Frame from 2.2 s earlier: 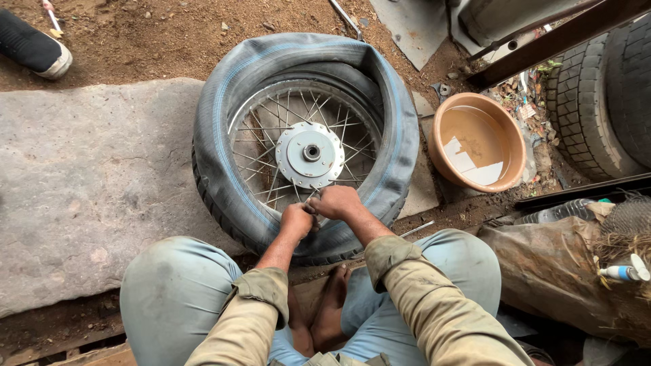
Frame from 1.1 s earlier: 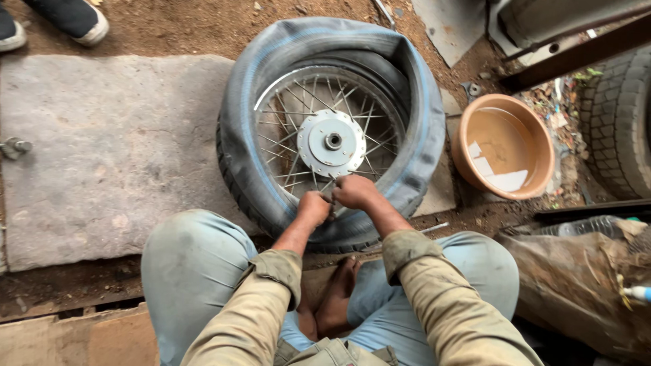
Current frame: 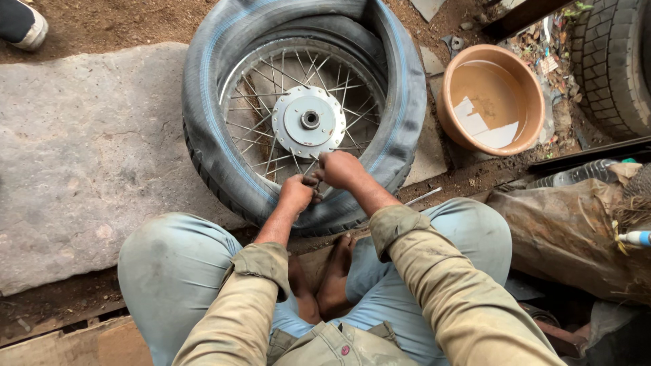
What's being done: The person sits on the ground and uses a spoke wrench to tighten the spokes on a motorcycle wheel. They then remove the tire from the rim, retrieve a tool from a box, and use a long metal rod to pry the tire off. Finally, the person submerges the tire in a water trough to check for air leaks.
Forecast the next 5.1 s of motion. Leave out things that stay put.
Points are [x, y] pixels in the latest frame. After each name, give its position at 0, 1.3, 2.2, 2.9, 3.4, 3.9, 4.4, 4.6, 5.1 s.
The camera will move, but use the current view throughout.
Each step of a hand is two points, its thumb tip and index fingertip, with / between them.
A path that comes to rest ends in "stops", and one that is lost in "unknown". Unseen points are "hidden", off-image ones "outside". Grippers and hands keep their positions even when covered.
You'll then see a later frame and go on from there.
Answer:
right hand: [315, 175]/[324, 168] [315, 181]/[324, 175] [308, 191]/[320, 184] [315, 191]/[316, 189] [309, 175]/[319, 167] [323, 174]/[331, 171] [321, 175]/[330, 171] [322, 178]/[322, 174] [318, 183]/[315, 180]

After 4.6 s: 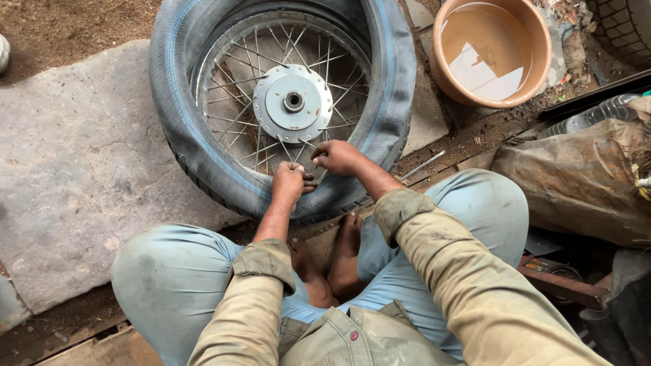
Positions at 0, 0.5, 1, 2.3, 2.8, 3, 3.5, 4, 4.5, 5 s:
right hand: [315, 161]/[314, 157] [311, 168]/[308, 164] [314, 168]/[314, 166] [312, 170]/[321, 170] [313, 176]/[314, 168] [312, 173]/[322, 171] [313, 176]/[317, 171] [311, 170]/[317, 166] [315, 172]/[309, 166] [308, 163]/[318, 163]

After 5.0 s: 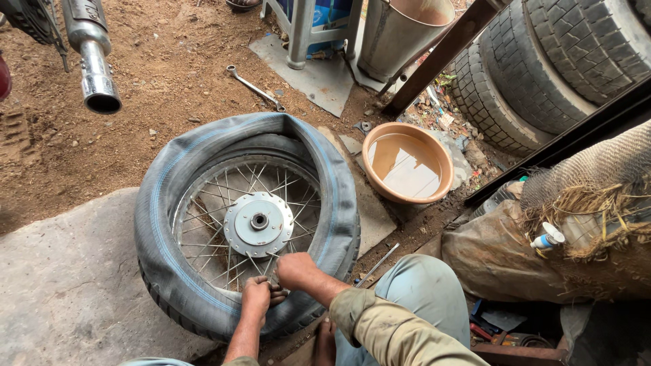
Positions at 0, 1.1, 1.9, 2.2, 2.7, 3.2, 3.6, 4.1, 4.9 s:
left hand: [267, 285]/[266, 276] [268, 283]/[268, 276] [281, 275]/[280, 279] [281, 276]/[280, 275] [285, 279]/[283, 272] [282, 283]/[279, 282] [280, 281]/[279, 277] [280, 280]/[281, 279] [280, 284]/[279, 283]
right hand: [276, 274]/[285, 272] [281, 277]/[282, 268] [283, 253]/[284, 251] [286, 247]/[286, 245] [285, 244]/[287, 244] [289, 250]/[284, 246] [280, 272]/[277, 269] stops

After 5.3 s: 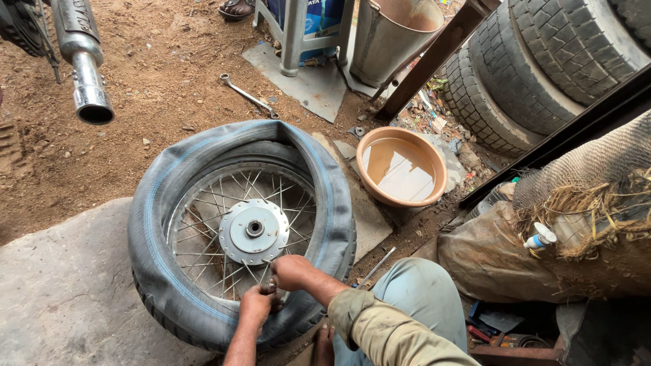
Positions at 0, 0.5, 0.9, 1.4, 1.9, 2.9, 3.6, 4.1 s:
left hand: [278, 293]/[276, 291] [278, 292]/[278, 289] [277, 292]/[278, 291] [274, 293]/[274, 289] [272, 296]/[276, 287] [268, 275]/[275, 283] stops

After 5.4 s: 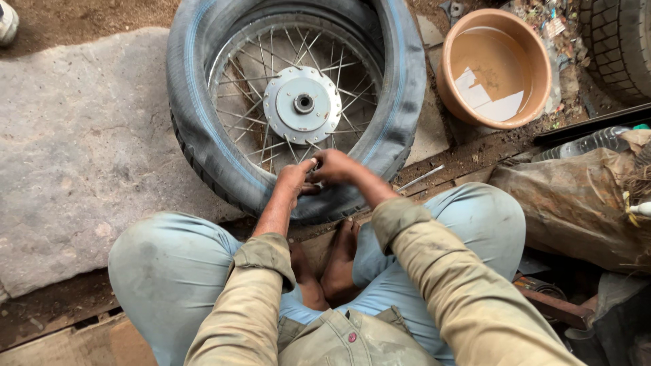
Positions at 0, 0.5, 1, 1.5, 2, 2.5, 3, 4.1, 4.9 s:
small metal tin box with hinged lid: hidden hidden hidden hidden hidden hidden outside outside [486, 357]
left hand: [312, 159]/[316, 168] [315, 159]/[317, 170] [314, 158]/[317, 169] [303, 151]/[310, 167] [302, 152]/[311, 163] [310, 171]/[313, 173] [306, 177]/[305, 168] [534, 298]/[534, 283] [517, 292]/[512, 275]
right hand: [312, 175]/[313, 167] [313, 169]/[311, 159] [315, 172]/[315, 164] [318, 156]/[322, 156] [316, 176]/[317, 171] [335, 128]/[336, 129] [571, 215]/[569, 213] outside outside

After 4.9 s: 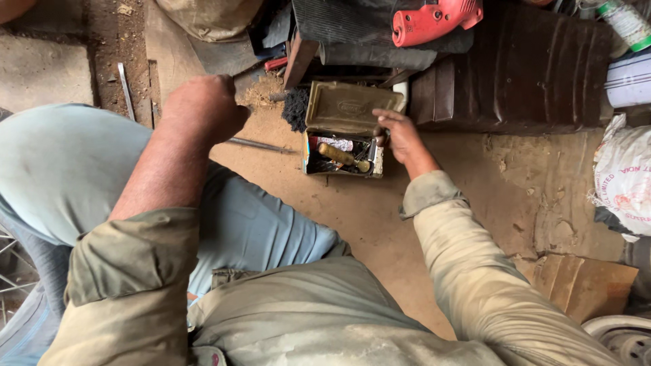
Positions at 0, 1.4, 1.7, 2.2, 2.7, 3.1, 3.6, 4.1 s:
wooden-handled hand tool: [341, 156] [341, 156] [328, 148] [327, 170] [328, 154] [327, 154] [326, 159] hidden
left hand: [243, 110]/[229, 98] [245, 108]/[234, 99] [240, 109]/[231, 99] [236, 108]/[230, 100] [230, 106]/[229, 100] [236, 103]/[236, 98] [242, 93]/[238, 79] outside
right hand: [379, 119]/[376, 112] [392, 121]/[392, 109] [335, 152]/[324, 138] [333, 176]/[320, 161] [335, 157]/[331, 152] [330, 145]/[325, 139] [327, 144]/[324, 142] [323, 136]/[323, 137]

